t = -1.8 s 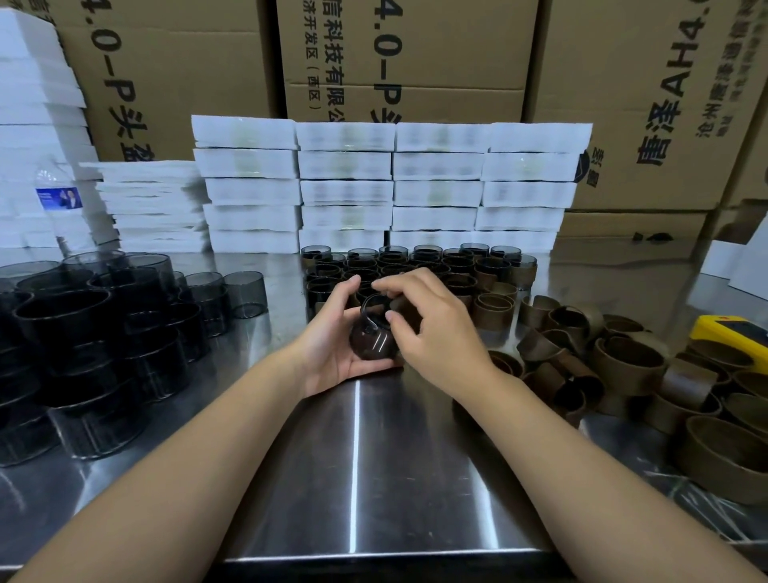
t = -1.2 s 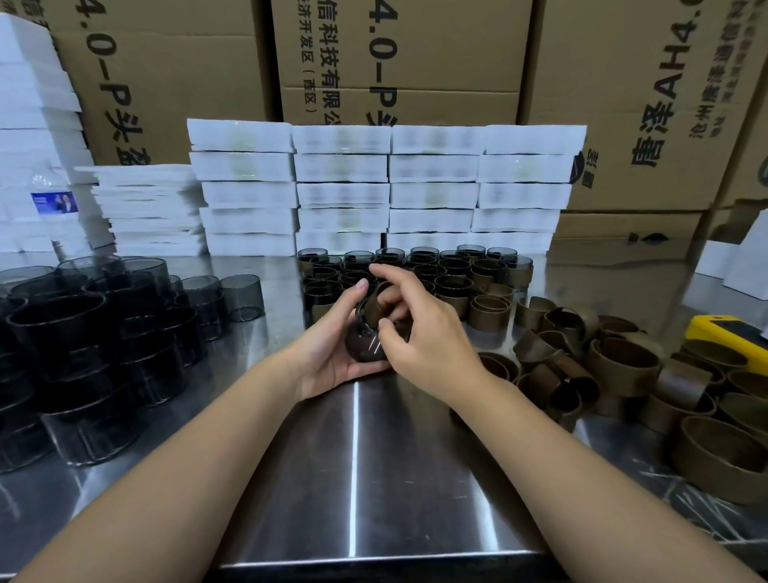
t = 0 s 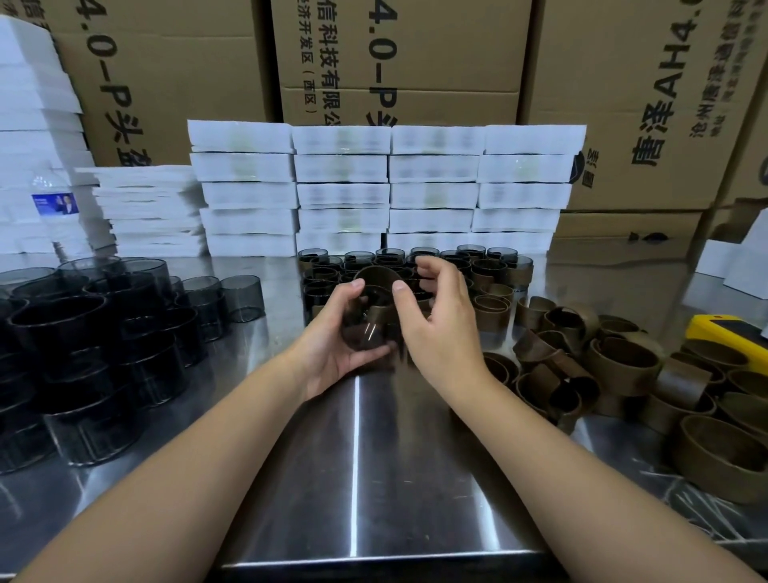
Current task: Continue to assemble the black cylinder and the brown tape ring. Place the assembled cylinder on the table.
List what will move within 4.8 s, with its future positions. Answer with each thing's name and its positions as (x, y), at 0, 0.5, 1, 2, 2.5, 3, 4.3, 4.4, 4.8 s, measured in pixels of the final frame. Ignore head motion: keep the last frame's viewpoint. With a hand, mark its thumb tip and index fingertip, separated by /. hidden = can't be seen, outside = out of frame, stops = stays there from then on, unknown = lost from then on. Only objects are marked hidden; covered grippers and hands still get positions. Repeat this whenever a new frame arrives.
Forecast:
smoky black glass cylinder: (366, 325) (361, 314) (358, 312) (373, 302) (369, 308) (374, 324) (371, 326) stops
brown tape ring: (378, 290) (371, 285) (377, 294) (371, 291) (369, 304) (374, 321) (371, 323) stops
left hand: (371, 281)/(386, 293) (359, 284)/(377, 285) (361, 296)/(366, 280) (359, 288)/(392, 288) (340, 262)/(397, 289) (362, 272)/(393, 299) (366, 276)/(389, 300) stops
right hand: (396, 282)/(410, 259) (388, 283)/(395, 276) (400, 288)/(389, 281) (397, 265)/(387, 292) (397, 266)/(387, 298) (396, 273)/(384, 304) (384, 280)/(403, 337) (386, 281)/(408, 336) (383, 283)/(388, 332)

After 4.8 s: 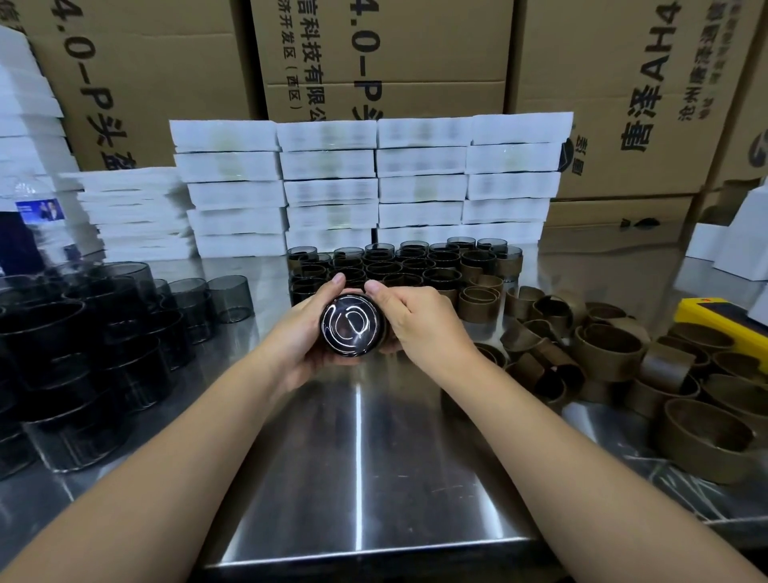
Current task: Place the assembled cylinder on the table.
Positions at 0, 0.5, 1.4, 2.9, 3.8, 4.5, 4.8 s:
smoky black glass cylinder: (352, 325) (329, 299) (327, 317) (329, 317) (329, 317) hidden hidden
brown tape ring: (353, 322) (316, 301) (330, 323) (329, 326) (329, 326) hidden hidden
smoky black glass cylinder: (230, 298) (230, 298) (230, 298) (235, 299) (294, 262) (362, 317) (363, 316)
brown tape ring: hidden (403, 325) (403, 325) (403, 325) (398, 330) (405, 265) (384, 262)
left hand: (348, 276)/(373, 297) (302, 290)/(320, 280) (330, 316)/(321, 281) (263, 319)/(254, 311) (318, 280)/(284, 234) (364, 302)/(374, 295) (357, 282)/(381, 296)
right hand: (365, 278)/(372, 327) (418, 246)/(403, 263) (414, 254)/(403, 258) (403, 262)/(390, 275) (410, 340)/(397, 332) (410, 274)/(416, 281) (385, 274)/(394, 282)

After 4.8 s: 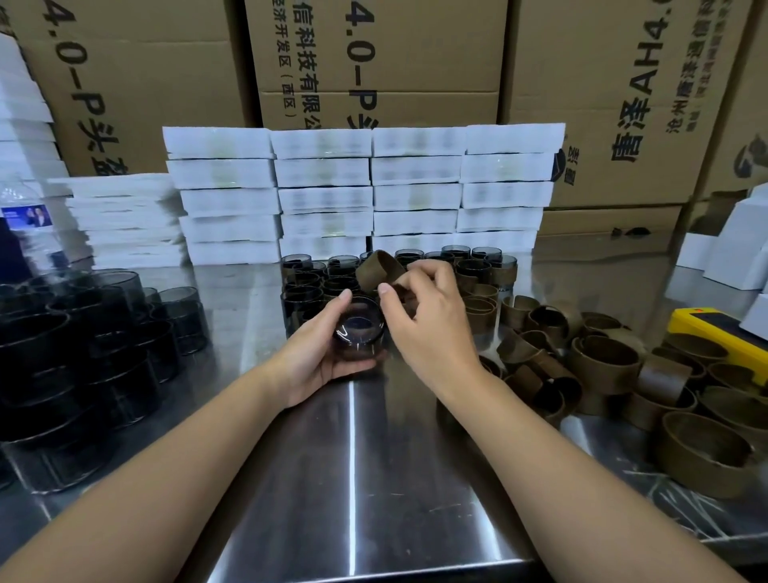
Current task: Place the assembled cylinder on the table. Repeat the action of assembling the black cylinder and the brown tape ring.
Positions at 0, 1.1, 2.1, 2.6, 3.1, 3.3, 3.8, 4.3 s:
smoky black glass cylinder: (359, 328) (350, 330) (348, 324) (347, 315) (358, 314) (357, 314) (361, 324) (361, 321)
brown tape ring: (380, 273) (357, 300) (358, 313) (348, 308) (355, 311) (356, 310) (361, 320) (364, 323)
left hand: (353, 293)/(376, 306) (353, 310)/(365, 308) (348, 321)/(364, 297) (339, 300)/(359, 302) (333, 271)/(380, 292) (334, 268)/(378, 288) (348, 281)/(380, 305) (351, 283)/(373, 295)
right hand: (381, 285)/(390, 292) (361, 298)/(377, 273) (375, 310)/(374, 303) (364, 298)/(368, 305) (379, 266)/(369, 310) (379, 264)/(367, 309) (374, 272)/(376, 325) (372, 273)/(376, 307)

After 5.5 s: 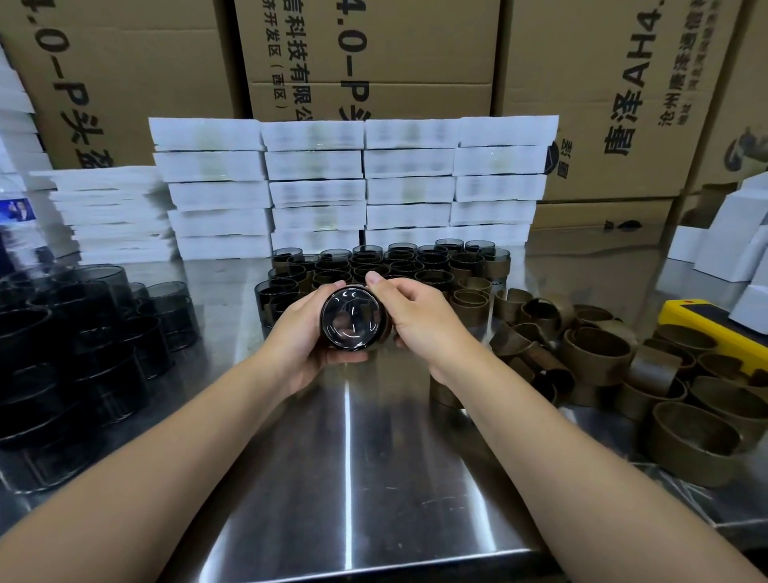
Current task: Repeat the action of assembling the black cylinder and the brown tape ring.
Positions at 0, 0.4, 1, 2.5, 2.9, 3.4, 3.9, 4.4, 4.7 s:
smoky black glass cylinder: (173, 314) (173, 314) (173, 314) (173, 314) (167, 302) (224, 315) (224, 309) (253, 286) (286, 277)
left hand: (346, 281)/(366, 293) (345, 281)/(368, 293) (364, 323)/(363, 281) (267, 280)/(230, 270) (228, 319)/(206, 312) (250, 320)/(258, 295) (247, 331)/(252, 283) (264, 304)/(255, 252) (304, 295)/(287, 239)
right hand: (367, 269)/(361, 292) (365, 270)/(360, 291) (377, 306)/(372, 296) (369, 325)/(363, 309) (368, 327)/(361, 314) (389, 330)/(395, 317) (394, 329)/(397, 331) (487, 260)/(493, 272) (495, 280)/(496, 304)

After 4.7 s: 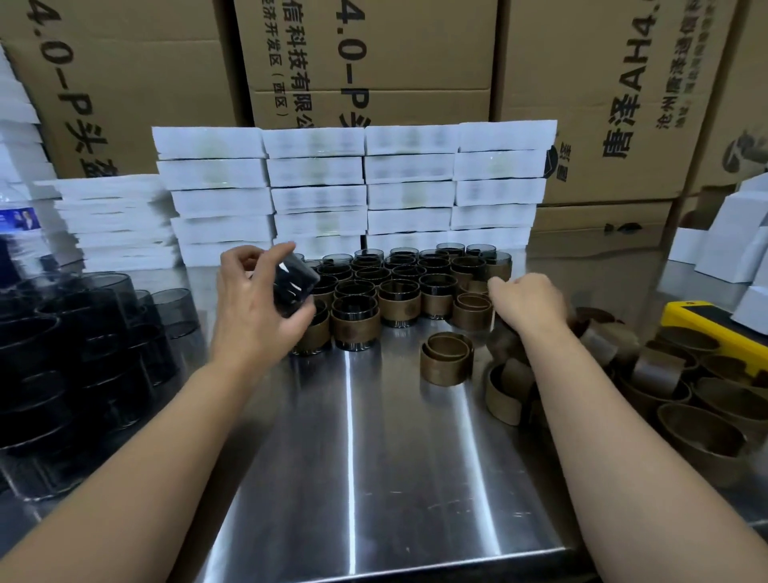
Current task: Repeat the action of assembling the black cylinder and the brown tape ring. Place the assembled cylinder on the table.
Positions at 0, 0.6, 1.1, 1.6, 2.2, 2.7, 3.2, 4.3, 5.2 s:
smoky black glass cylinder: (290, 282) (331, 300) (343, 318) (350, 326) (352, 336) (354, 333) (354, 329) (353, 313) (353, 308)
brown tape ring: (448, 349) (420, 348) (408, 329) (402, 294) (366, 296) (357, 310) stops
wider brown tape ring: (446, 367) (422, 369) (405, 345) stops
left hand: (307, 300)/(290, 245) (333, 285)/(327, 283) (339, 296)/(360, 296) (343, 299)/(368, 304) (336, 287)/(379, 316) (347, 305)/(374, 311) (339, 316)/(372, 310) (339, 315)/(365, 306) (321, 306)/(367, 301)
right hand: (496, 284)/(498, 307) (395, 348)/(420, 351) (397, 335)/(398, 334) (407, 274)/(420, 291) (355, 317)/(383, 304) (338, 332)/(352, 270) (352, 306)/(368, 277) (367, 271)/(368, 314) (375, 266)/(363, 298)

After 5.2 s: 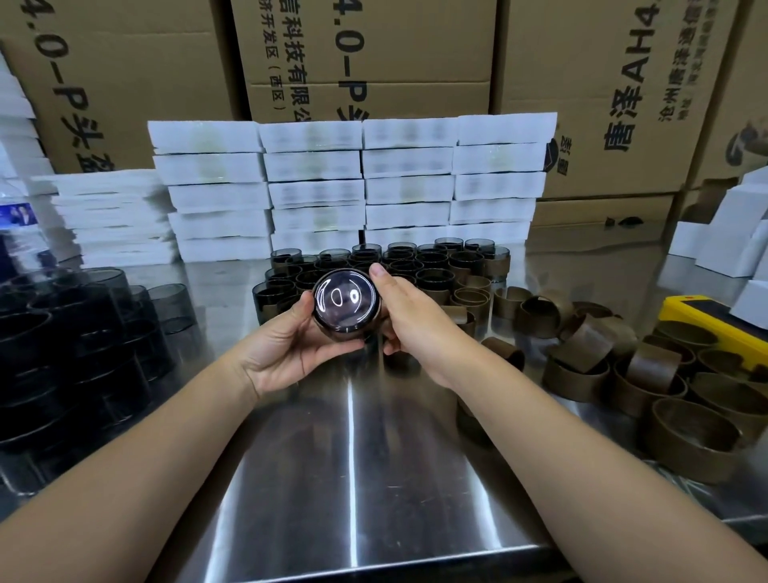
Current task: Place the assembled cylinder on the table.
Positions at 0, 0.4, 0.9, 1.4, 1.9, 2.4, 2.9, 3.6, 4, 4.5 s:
smoky black glass cylinder: (346, 303) (346, 304) (330, 278) (233, 276) (250, 320) (285, 313) stops
brown tape ring: (347, 307) (348, 308) (330, 284) (238, 273) (253, 327) (287, 323) stops
smoky black glass cylinder: (172, 308) (172, 308) (172, 308) (172, 308) (172, 308) (172, 308) (172, 308) (171, 305) (194, 307) (209, 306)
left hand: (314, 301)/(362, 296) (314, 300)/(361, 298) (315, 277)/(347, 268) (264, 269)/(213, 248) (270, 324)/(245, 285) (279, 339)/(255, 285) (233, 330)/(211, 297) (219, 329)/(209, 278) (215, 333)/(219, 304) (231, 329)/(224, 285)
right hand: (370, 261)/(359, 293) (372, 263)/(361, 292) (391, 254)/(372, 283) (410, 254)/(390, 273) (401, 259)/(384, 281) (395, 262)/(381, 285) (382, 271)/(367, 296) (368, 284)/(356, 319) (364, 291)/(366, 331) (406, 330)/(416, 308)

